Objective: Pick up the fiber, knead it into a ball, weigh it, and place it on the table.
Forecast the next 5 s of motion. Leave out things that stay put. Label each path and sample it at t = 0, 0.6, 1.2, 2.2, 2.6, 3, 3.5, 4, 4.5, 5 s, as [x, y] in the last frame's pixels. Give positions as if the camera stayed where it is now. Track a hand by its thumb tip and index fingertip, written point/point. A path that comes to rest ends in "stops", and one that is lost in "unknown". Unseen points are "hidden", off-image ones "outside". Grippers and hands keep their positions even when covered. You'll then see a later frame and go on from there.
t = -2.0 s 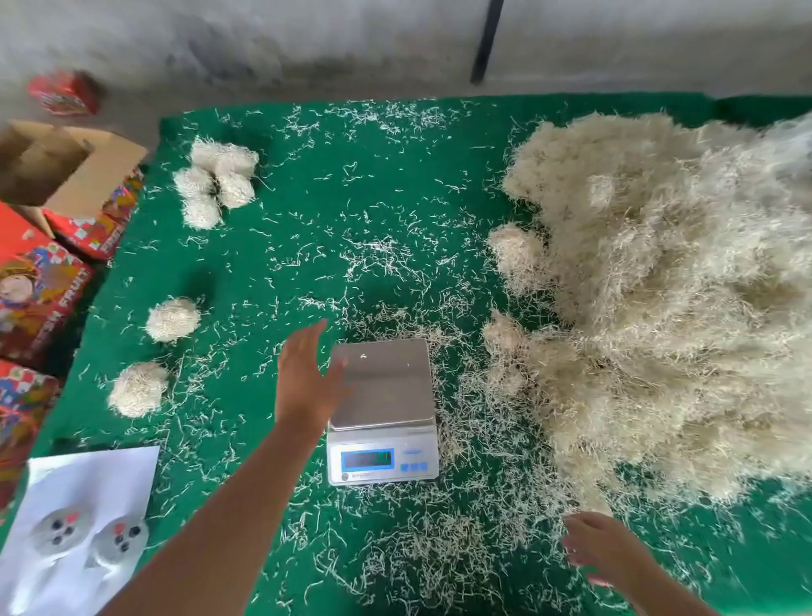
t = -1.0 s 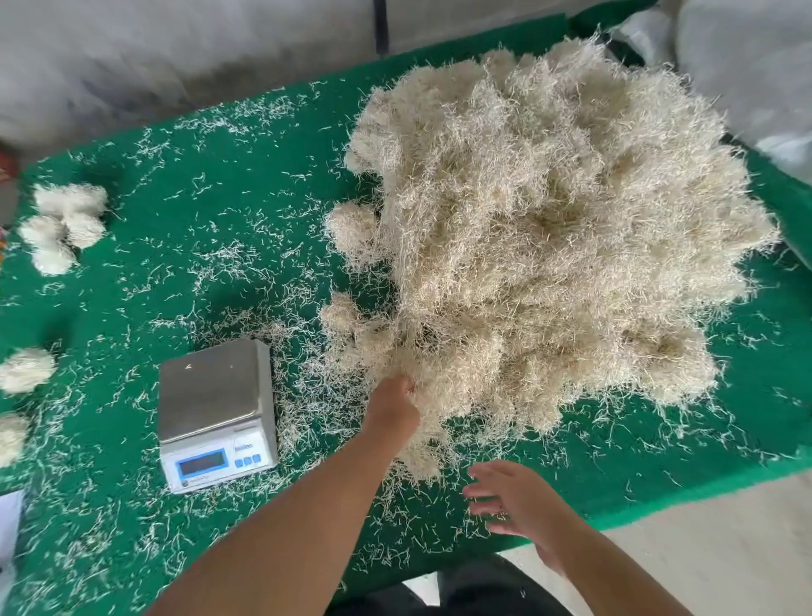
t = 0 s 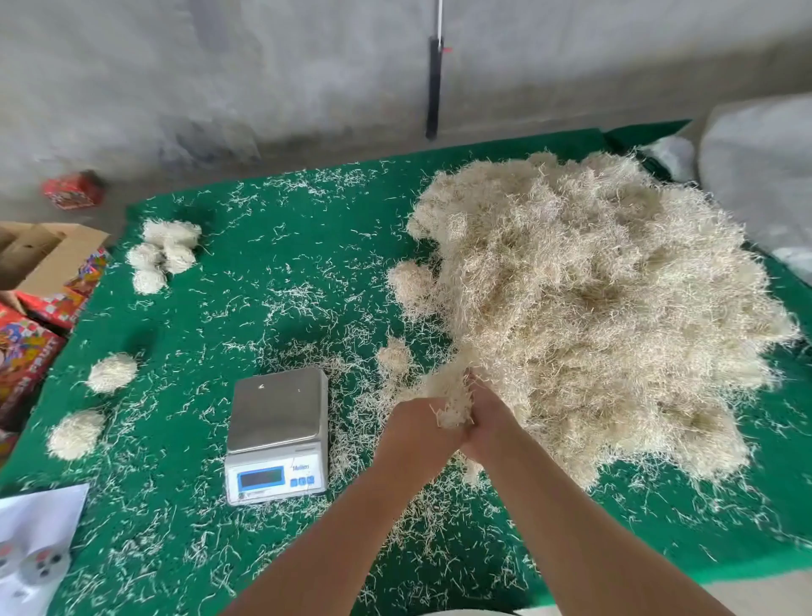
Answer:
pale fiber ball: [444, 396] [433, 385] [380, 419] [352, 462] [389, 424] [346, 391] [361, 391] [399, 367] [405, 339] [350, 370]
left hand: [465, 423]/[457, 423] [426, 417]/[410, 384] [369, 416]/[364, 384] [350, 445]/[345, 424] [378, 408]/[376, 401] [318, 368]/[296, 354] [338, 356]/[350, 357] [406, 380]/[401, 359] [335, 379]/[395, 404] [324, 304]/[352, 309]
right hand: [445, 374]/[431, 381] [463, 361]/[444, 363] [483, 342]/[469, 353] [498, 347]/[511, 345] [422, 441]/[422, 369] [489, 440]/[484, 434] [400, 365]/[375, 357] [404, 363]/[385, 362] [416, 300]/[381, 308] [349, 357]/[367, 291]

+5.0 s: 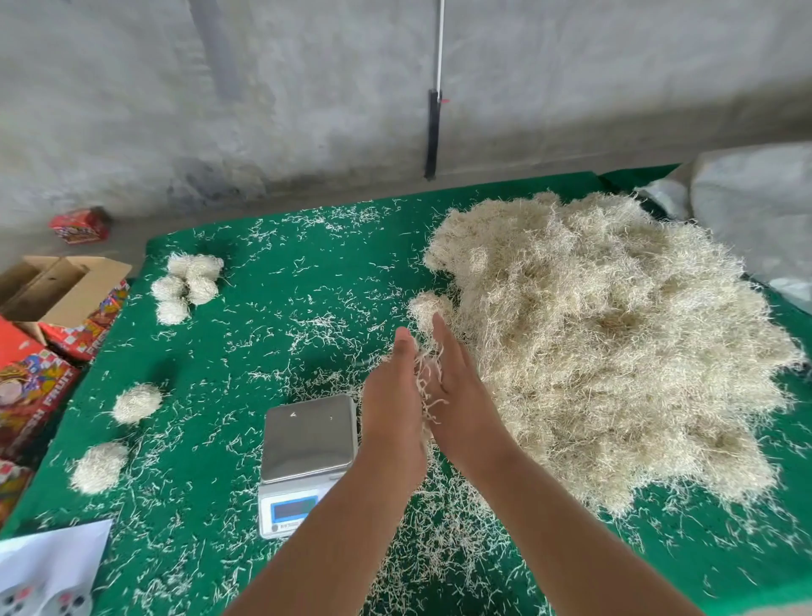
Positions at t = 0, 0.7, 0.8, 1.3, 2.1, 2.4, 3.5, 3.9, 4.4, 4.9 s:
pale fiber ball: [425, 387] [431, 284] [432, 266] [368, 293] [454, 258] [414, 275] [303, 417] [305, 428] stops
left hand: [404, 325]/[427, 330] [415, 259]/[421, 212] [431, 242]/[426, 201] [353, 243]/[399, 253] [458, 259]/[447, 220] [414, 262]/[411, 260] [298, 439]/[286, 411] [280, 438]/[265, 418] [227, 509]/[227, 496] [231, 512]/[235, 499]
right hand: [421, 376]/[433, 315] [442, 209]/[394, 249] [425, 207]/[399, 254] [359, 251]/[357, 202] [456, 237]/[437, 254] [433, 226]/[370, 270] [434, 489]/[431, 500] [438, 504]/[432, 514] [403, 490]/[397, 497] [416, 497]/[408, 502]

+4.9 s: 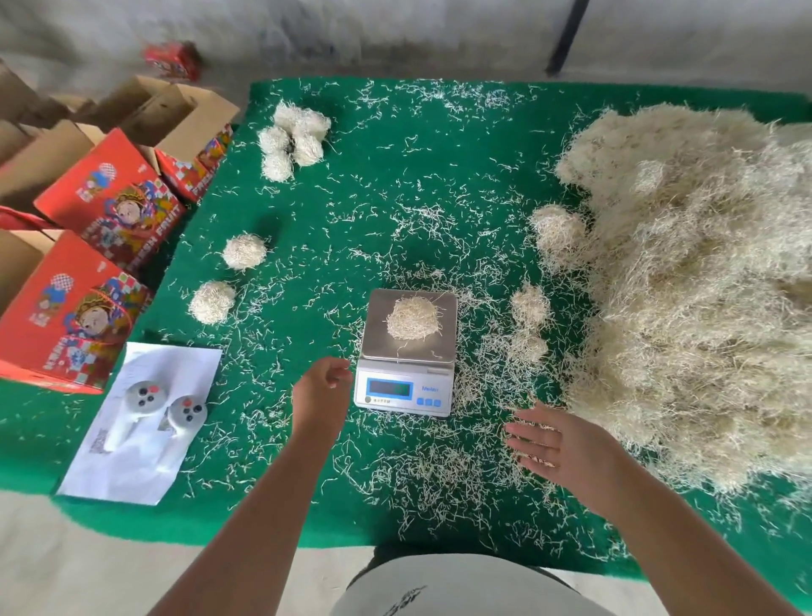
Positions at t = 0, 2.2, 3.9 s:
pale fiber ball: [412, 319] hidden [261, 323]

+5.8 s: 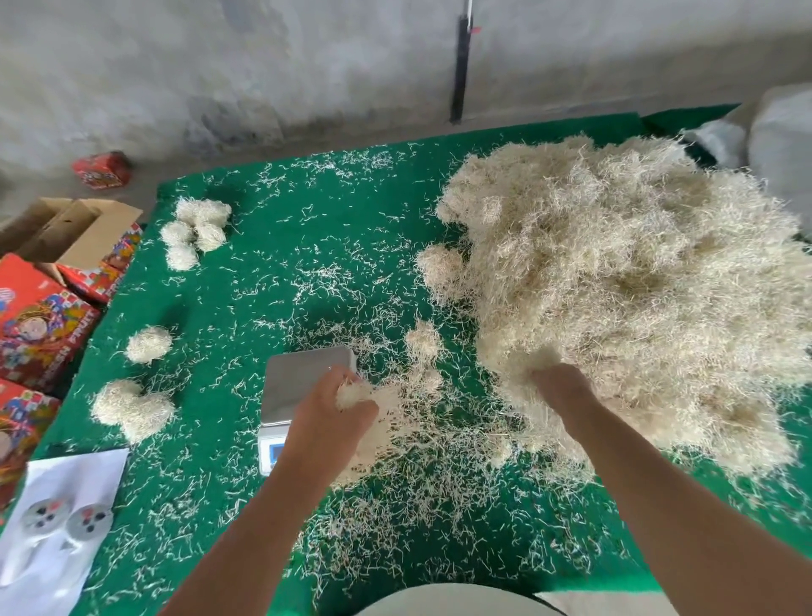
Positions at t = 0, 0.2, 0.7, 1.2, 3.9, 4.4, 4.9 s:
pale fiber ball: [368, 425] [359, 424] [336, 394] [334, 397] [374, 413] [287, 377] [293, 383]
left hand: [370, 407]/[368, 376] [352, 396]/[363, 377] [333, 364]/[341, 358] [321, 376]/[325, 372] [358, 369]/[373, 388] [283, 394]/[267, 376] [252, 393]/[246, 384]
right hand: [537, 371]/[540, 378] [548, 402]/[551, 388] [435, 418]/[429, 426] [453, 325]/[424, 346] unknown

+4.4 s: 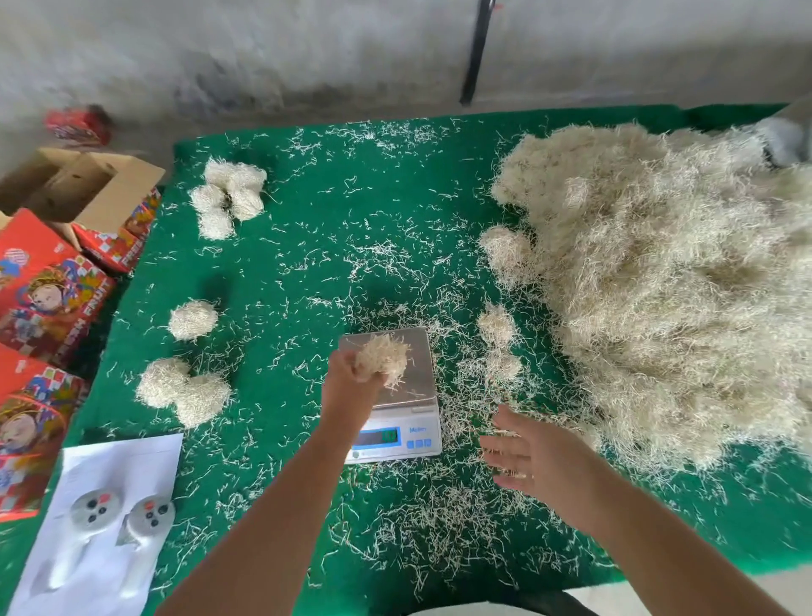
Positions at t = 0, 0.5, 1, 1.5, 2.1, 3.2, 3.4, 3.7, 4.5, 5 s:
small loose fiber tuft: [499, 339] [499, 339] [499, 339] [499, 339] [499, 339] [572, 434] [543, 443] [541, 450] [504, 462] [504, 398]
left hand: [386, 378]/[364, 358] [342, 376]/[331, 366] [316, 430]/[319, 424] [357, 428]/[362, 424] [509, 431]/[501, 371] [590, 442]/[584, 412] [578, 438]/[564, 418] [560, 456]/[555, 448] [492, 442]/[502, 438] [499, 409]/[501, 403]
right hand: [500, 411]/[492, 417] [525, 449]/[516, 459] [508, 448]/[499, 449] [531, 451]/[519, 458] [636, 507]/[624, 514] [607, 428]/[595, 428] [576, 438]/[563, 436] [575, 429]/[568, 430] [549, 402]/[537, 370] [516, 403]/[511, 390]

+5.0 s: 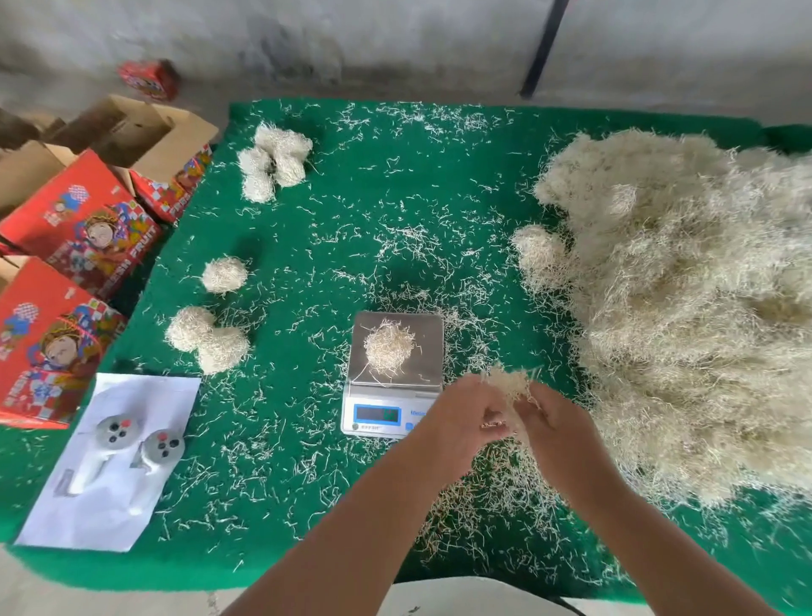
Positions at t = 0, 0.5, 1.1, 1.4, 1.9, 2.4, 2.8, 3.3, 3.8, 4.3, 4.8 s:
small loose fiber tuft: [507, 396] [388, 324] [381, 344] [376, 347] [371, 351] [357, 362] [374, 344] [377, 352] stops
left hand: [499, 405]/[502, 400] [367, 322]/[362, 314] [356, 357]/[348, 333] [344, 365]/[339, 345] [350, 359]/[344, 342] [365, 378]/[338, 347] [373, 366]/[364, 339] [330, 397]/[313, 366] [321, 437]/[321, 420] [315, 481]/[304, 434] [312, 480]/[303, 431]
right hand: [517, 402]/[515, 388] [425, 326]/[415, 304] [431, 343]/[438, 317] [441, 362]/[442, 342] [442, 382]/[440, 368] [463, 407]/[462, 394] [471, 417]/[469, 406] [512, 475]/[499, 432] [519, 452]/[514, 427] [442, 306]/[440, 301] [422, 310]/[412, 299]

